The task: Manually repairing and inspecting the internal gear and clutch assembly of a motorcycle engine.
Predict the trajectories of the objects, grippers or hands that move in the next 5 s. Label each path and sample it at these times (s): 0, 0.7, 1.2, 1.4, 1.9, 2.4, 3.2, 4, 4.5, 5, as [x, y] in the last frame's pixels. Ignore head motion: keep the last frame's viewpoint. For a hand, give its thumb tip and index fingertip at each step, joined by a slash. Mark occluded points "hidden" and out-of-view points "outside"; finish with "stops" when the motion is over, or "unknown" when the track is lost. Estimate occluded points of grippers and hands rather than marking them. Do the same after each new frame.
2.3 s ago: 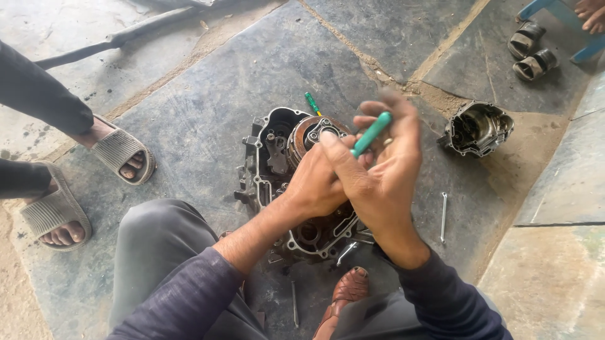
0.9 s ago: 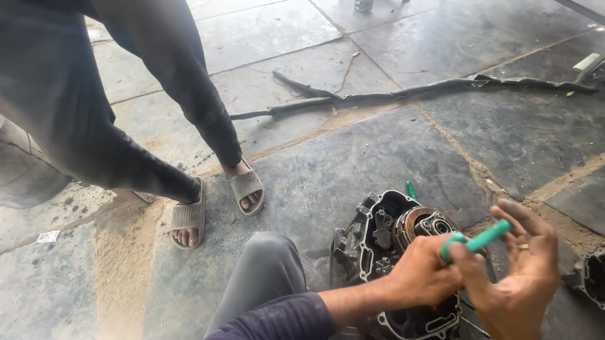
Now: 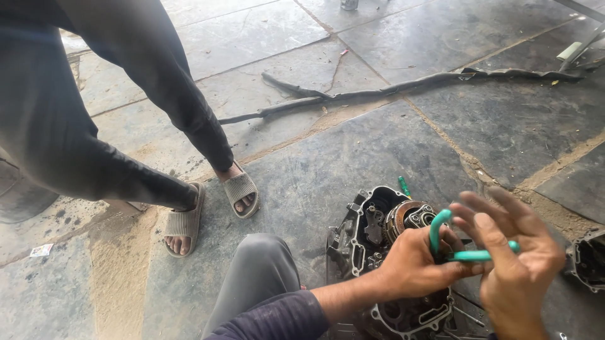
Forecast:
green-handled pliers: [448, 247] [439, 255] [451, 260] [445, 258] [460, 259] [439, 256] [445, 266] [433, 247] [448, 245] [435, 243]
left hand: [476, 275]/[458, 265] [470, 275]/[448, 272] [456, 281]/[459, 250] [458, 282]/[443, 263] [458, 266]/[438, 265] [462, 283]/[444, 272] [459, 289]/[451, 267] [443, 276]/[424, 233] [434, 263]/[437, 247] [437, 272]/[435, 235]
right hand: [486, 225]/[489, 199] [481, 232]/[480, 203] [459, 254]/[500, 207] [466, 260]/[472, 195] [440, 237]/[531, 223] [471, 248]/[458, 212] [462, 253]/[465, 215] [471, 257]/[441, 211] [420, 231]/[518, 208] [459, 270]/[450, 177]

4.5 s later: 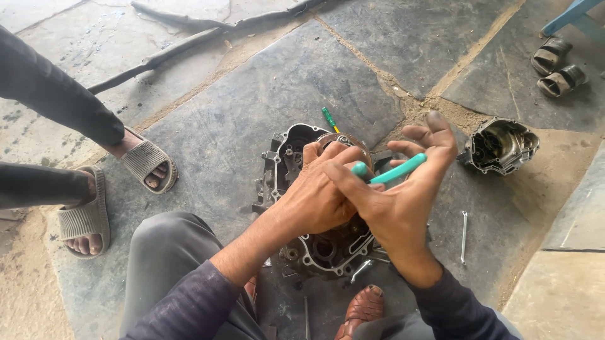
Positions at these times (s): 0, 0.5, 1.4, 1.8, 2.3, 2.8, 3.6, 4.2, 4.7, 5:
green-handled pliers: [373, 177] [360, 178] [357, 172] [366, 177] [357, 178] [370, 179] [361, 181] [352, 180] [354, 172] [289, 132]
left hand: [365, 196]/[366, 180] [366, 206]/[362, 169] [364, 203]/[328, 176] [380, 190]/[382, 154] [373, 204]/[372, 165] [376, 201]/[379, 178] [382, 201]/[381, 184] [371, 205]/[370, 166] [376, 183]/[378, 176] [322, 130]/[325, 124]
right hand: [343, 170]/[430, 121] [384, 200]/[361, 104] [370, 177]/[363, 112] [377, 153]/[377, 114] [372, 164]/[367, 120] [341, 171]/[424, 121] [389, 166]/[372, 119] [378, 171]/[363, 123] [411, 139]/[410, 96] [358, 183]/[362, 179]

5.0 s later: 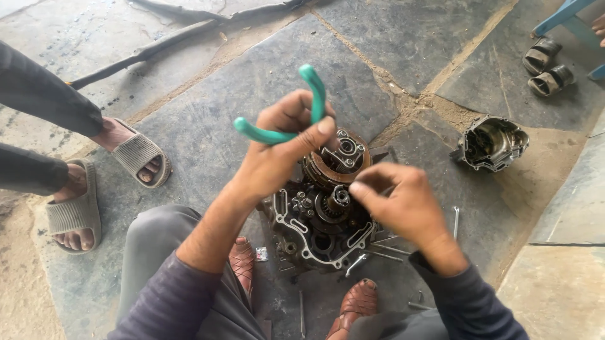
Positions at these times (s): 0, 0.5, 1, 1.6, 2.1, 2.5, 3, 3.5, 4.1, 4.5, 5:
green-handled pliers: [295, 127] [289, 130] [293, 132] [297, 135] [298, 136] [303, 138] [304, 139] [312, 144] [309, 143] [310, 144] [320, 156]
left hand: [329, 127]/[332, 121] [322, 124]/[322, 121] [325, 125]/[324, 122] [328, 127]/[327, 125] [330, 128]/[327, 126] [333, 131]/[329, 129] [334, 132]/[330, 130] [343, 145]/[339, 140] [343, 143]/[339, 140] [344, 145]/[339, 141] [341, 170]/[330, 161]
right hand: [359, 182]/[361, 178] [343, 184]/[344, 174] [353, 204]/[349, 177] [346, 210]/[345, 166] [350, 211]/[350, 172] [340, 202]/[341, 187] [340, 198]/[339, 186] [344, 198]/[339, 185] [353, 199]/[343, 179] [345, 205]/[339, 179] [341, 206]/[342, 183]

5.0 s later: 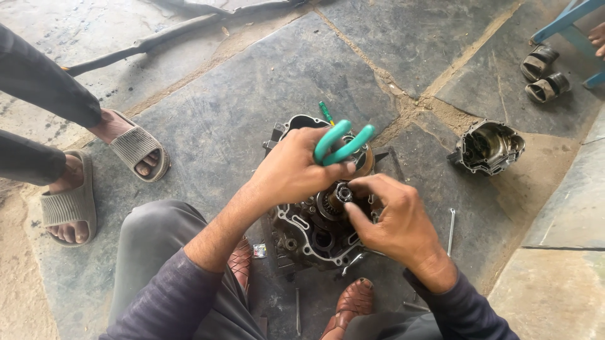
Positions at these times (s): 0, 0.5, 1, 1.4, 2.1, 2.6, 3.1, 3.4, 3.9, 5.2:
green-handled pliers: [331, 155] [330, 169] [336, 166] [339, 154] [321, 306] [236, 214] [249, 193] [253, 190] [259, 192] [261, 174]
cylindrical slotted metal nut: [342, 195] [338, 195] [344, 198] [362, 180] [338, 285] [281, 202] [282, 184] [284, 182] [288, 184] [286, 171]
left hand: [351, 170]/[339, 160] [334, 189]/[313, 186] [338, 185]/[323, 187] [361, 169]/[355, 175] [339, 310]/[322, 296] [292, 218]/[263, 229] [290, 193]/[266, 198] [294, 194]/[271, 196] [297, 192]/[270, 198] [289, 179]/[275, 183]
right hand: [349, 205]/[351, 182] [340, 207]/[344, 192] [341, 204]/[346, 193] [367, 190]/[369, 181] [344, 315]/[342, 297] [354, 236]/[361, 225] [335, 206]/[344, 200] [338, 207]/[344, 202] [334, 221]/[331, 207] [337, 220]/[340, 207]

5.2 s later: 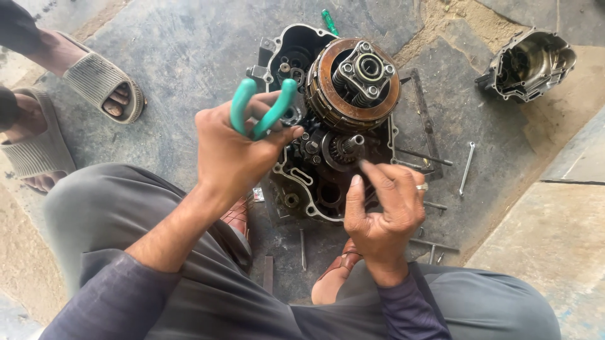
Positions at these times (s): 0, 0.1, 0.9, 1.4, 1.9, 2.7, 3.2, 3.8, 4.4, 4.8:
green-handled pliers: [256, 121] [263, 117] [274, 122] [325, 253] [333, 240] [335, 240] [335, 240] [336, 241] [336, 241] [339, 245]
cylindrical slotted metal nut: [290, 115] [298, 115] [304, 124] stops
left hand: [294, 127]/[276, 133] [299, 128]/[281, 130] [302, 149]/[282, 137] [303, 243]/[303, 228] [311, 238]/[305, 221] [311, 238]/[305, 222] [311, 238]/[306, 221] [313, 238]/[304, 223] [309, 244]/[308, 224] [315, 247]/[313, 226]
right hand: [358, 180]/[363, 164] [359, 176]/[370, 160] [361, 169]/[370, 158] [370, 169]/[378, 157] [358, 173]/[365, 165] [360, 180]/[360, 161] [360, 179]/[361, 161] [364, 179]/[369, 157] [364, 180]/[374, 151] [376, 182]/[384, 143]

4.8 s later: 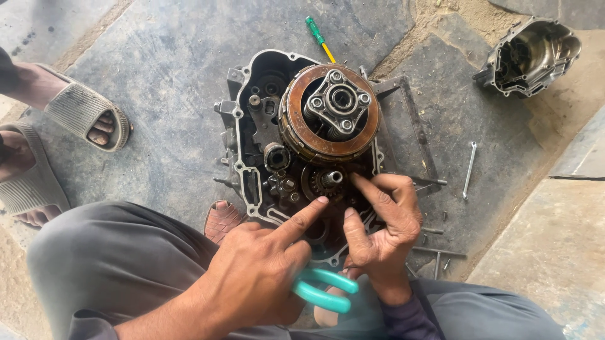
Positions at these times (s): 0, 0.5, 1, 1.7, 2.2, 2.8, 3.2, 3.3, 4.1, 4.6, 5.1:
green-handled pliers: [312, 285] [328, 283] hidden hidden hidden hidden hidden hidden hidden hidden hidden
left hand: [288, 287]/[283, 268] [304, 265]/[282, 264] [297, 248]/[319, 226] [297, 245]/[323, 216] [307, 261]/[292, 264] [324, 260]/[330, 218] [314, 255]/[323, 217] [314, 254]/[321, 214] [317, 256]/[323, 216] [314, 255]/[316, 227] [302, 251]/[299, 233]
right hand: [350, 217]/[356, 175] [359, 209]/[362, 168] [357, 213]/[360, 176] [346, 211]/[348, 179] [337, 207]/[334, 171] [345, 209]/[340, 176] [345, 209]/[337, 173] [345, 210]/[337, 175] [340, 204]/[342, 169] [315, 193]/[316, 161] [309, 194]/[305, 165]

